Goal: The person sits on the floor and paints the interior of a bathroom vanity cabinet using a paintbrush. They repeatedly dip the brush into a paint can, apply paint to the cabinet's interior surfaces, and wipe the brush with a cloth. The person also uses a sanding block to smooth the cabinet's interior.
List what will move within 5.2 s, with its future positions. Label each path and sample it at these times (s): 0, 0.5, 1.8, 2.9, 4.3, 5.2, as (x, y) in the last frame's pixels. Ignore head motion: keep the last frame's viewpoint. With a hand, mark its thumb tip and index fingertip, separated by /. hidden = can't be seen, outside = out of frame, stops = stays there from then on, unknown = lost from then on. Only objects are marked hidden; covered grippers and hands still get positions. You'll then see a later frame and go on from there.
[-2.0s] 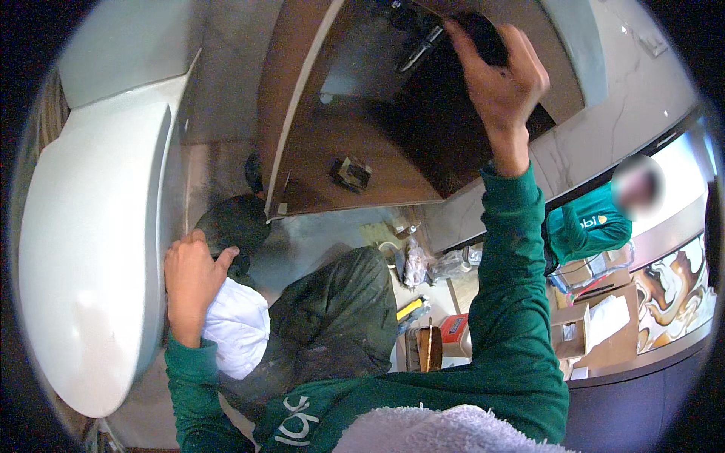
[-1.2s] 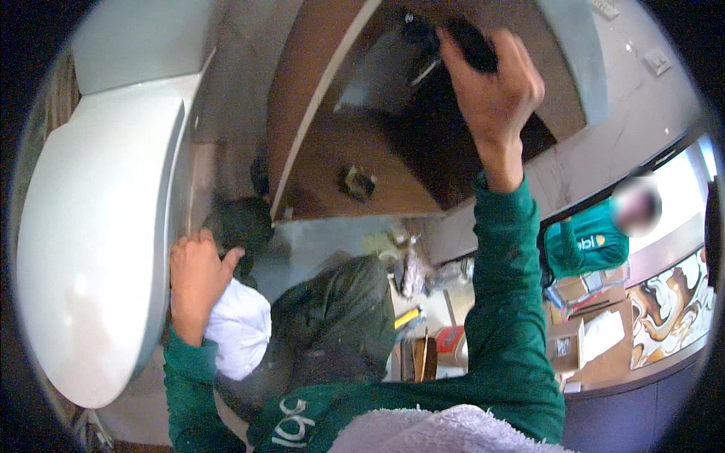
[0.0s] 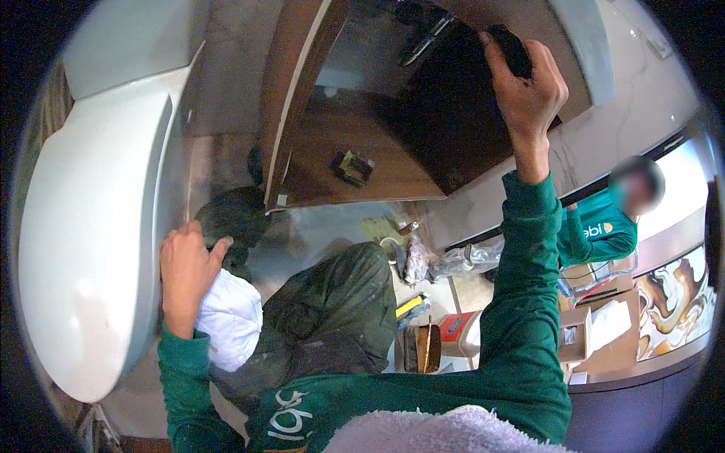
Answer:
black sanding block: (510, 51) (487, 30) (462, 105) (494, 76) (492, 102) (506, 86)
left hand: (222, 240)/(197, 237) (222, 242)/(196, 240) (206, 239)/(182, 225) (195, 237)/(175, 227) (201, 238)/(179, 226) (205, 237)/(181, 226)
right hand: (480, 30)/(503, 28) (448, 15)/(477, 15) (459, 94)/(476, 76) (534, 89)/(527, 82) (485, 88)/(540, 85) (514, 67)/(509, 61)

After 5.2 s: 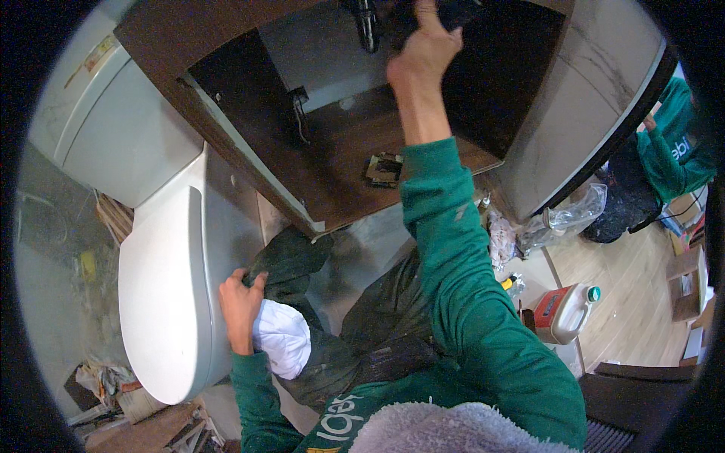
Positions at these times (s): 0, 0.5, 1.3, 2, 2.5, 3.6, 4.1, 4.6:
black sanding block: (444, 14) (401, 19) (371, 22) (377, 31) (306, 51) (324, 30) (308, 64) (420, 22)
left hand: (261, 274)/(243, 270) (261, 275)/(244, 270) (262, 275)/(244, 270) (264, 274)/(247, 271) (265, 274)/(251, 273) (265, 275)/(249, 273) (266, 273)/(249, 272) (262, 85)/(271, 90)
right hand: outside outside outside outside (293, 31)/(312, 30) (275, 10)/(293, 9) (271, 72)/(275, 65) (381, 26)/(401, 11)

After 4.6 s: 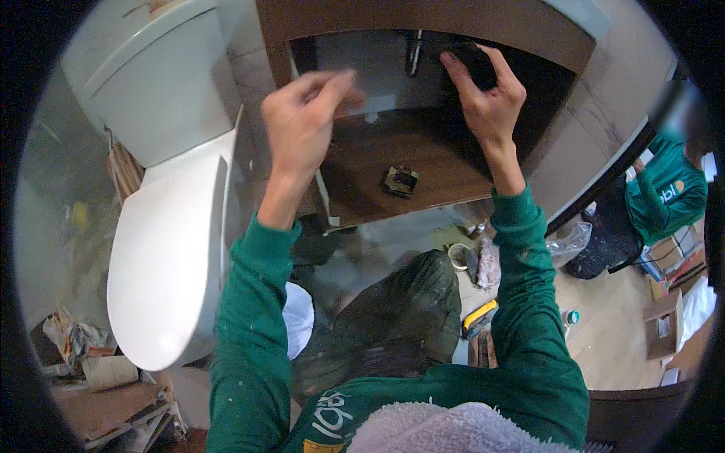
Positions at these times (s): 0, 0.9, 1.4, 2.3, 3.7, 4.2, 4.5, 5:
black sanding block: (473, 65) (467, 41) (399, 31) (330, 34) (539, 74) (554, 80) (485, 196) (473, 261)
left hand: (350, 77)/(348, 83) (280, 133)/(274, 137) (277, 211)/(271, 212) (269, 230)/(264, 230) (375, 31)/(371, 23) (403, 29)/(399, 19) (489, 42)/(484, 30) (521, 46)/(519, 41)
right hand: (446, 60)/(461, 52) (446, 35)/(461, 20) (381, 29)/(392, 7) (333, 29)/(356, 22) (556, 63)/(545, 63) (566, 71)/(561, 71) (487, 178)/(474, 181) (475, 244)/(464, 248)

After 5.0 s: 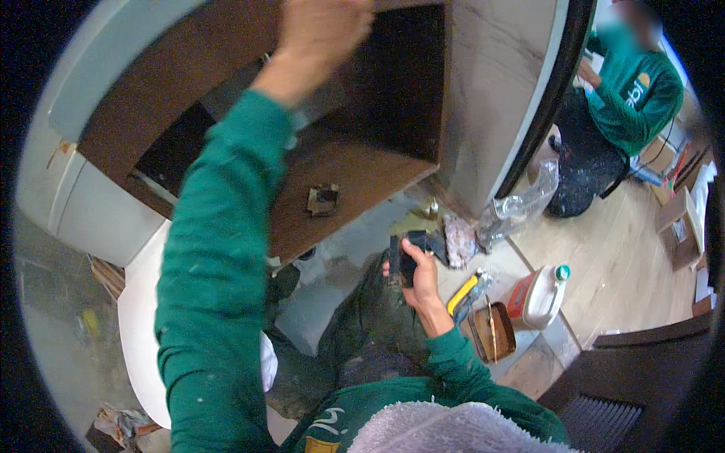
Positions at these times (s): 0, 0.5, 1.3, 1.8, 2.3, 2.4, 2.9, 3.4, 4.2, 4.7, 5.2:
black sanding block: (406, 258) (430, 288) (446, 290) (441, 288) stops
white cloth: (267, 362) (267, 362) (267, 362) (249, 340) (310, 250) (336, 167) (152, 158) (338, 60) (229, 113) (252, 221) (315, 249)
left hand: (352, 13)/(344, 10) (208, 209)/(197, 204) (246, 325)/(232, 311) (237, 330)/(227, 320) (247, 272)/(246, 252) (234, 278)/(232, 261) (238, 293)/(242, 288) (227, 304)/(230, 299) (213, 295)/(216, 291) (136, 188)/(127, 180) (140, 166)/(136, 150)
right hand: (406, 238)/(398, 245) (437, 280)/(428, 276) (447, 289)/(460, 264) (333, 308)/(330, 277) (311, 207)/(311, 173) (336, 117)/(350, 83) (167, 119)/(168, 110) (336, 11)/(354, 6) (225, 70)/(231, 55) (248, 183)/(250, 167) (307, 215)/(310, 205)

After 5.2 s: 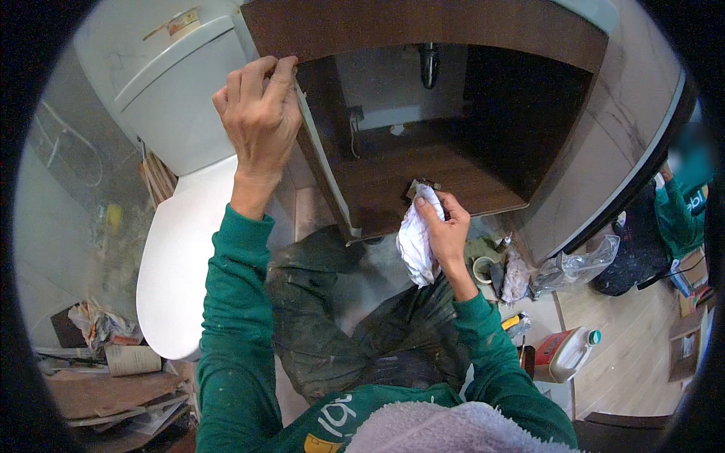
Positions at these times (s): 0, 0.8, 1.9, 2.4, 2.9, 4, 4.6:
white cloth: (419, 237) (412, 246) (412, 253) (409, 258) (409, 261) (411, 270) (408, 272)
left hand: (287, 76)/(295, 57) (273, 86)/(283, 65) (272, 80)/(289, 60) (271, 82)/(287, 62) (275, 73)/(288, 54) (276, 75)/(283, 63) (290, 59)/(280, 59)
right hand: (419, 202)/(423, 194) (412, 211)/(414, 206) (412, 219)/(413, 214) (409, 224)/(410, 219) (411, 228)/(411, 226) (412, 236)/(412, 233) (409, 240)/(409, 238)

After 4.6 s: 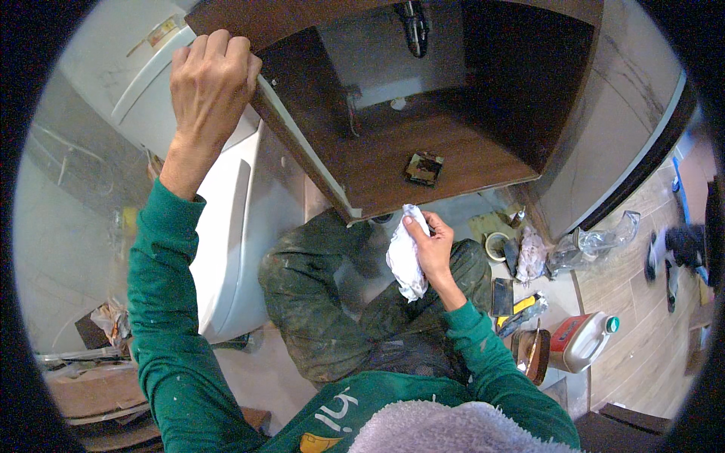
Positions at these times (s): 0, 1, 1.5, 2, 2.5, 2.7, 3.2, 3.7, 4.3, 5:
white cloth: (408, 253) (407, 258) (407, 260) (404, 261) (405, 268) (400, 272) (409, 275) (412, 262) (329, 60) (287, 66)
left hand: (249, 52)/(237, 55) (239, 69)/(247, 46) (241, 63)/(240, 48) (269, 83)/(273, 70) (270, 59)/(272, 50) (274, 53)/(278, 45) (265, 56)/(273, 46) (281, 51)/(291, 44) (251, 46)/(229, 49) (232, 118)/(230, 115)
right hand: (407, 219)/(409, 216) (405, 225)/(407, 224) (406, 226)/(408, 224) (401, 229)/(404, 225) (402, 233)/(404, 231) (397, 238)/(400, 236) (403, 243)/(406, 240) (409, 224)/(412, 220) (311, 18)/outside (294, 40)/(272, 41)

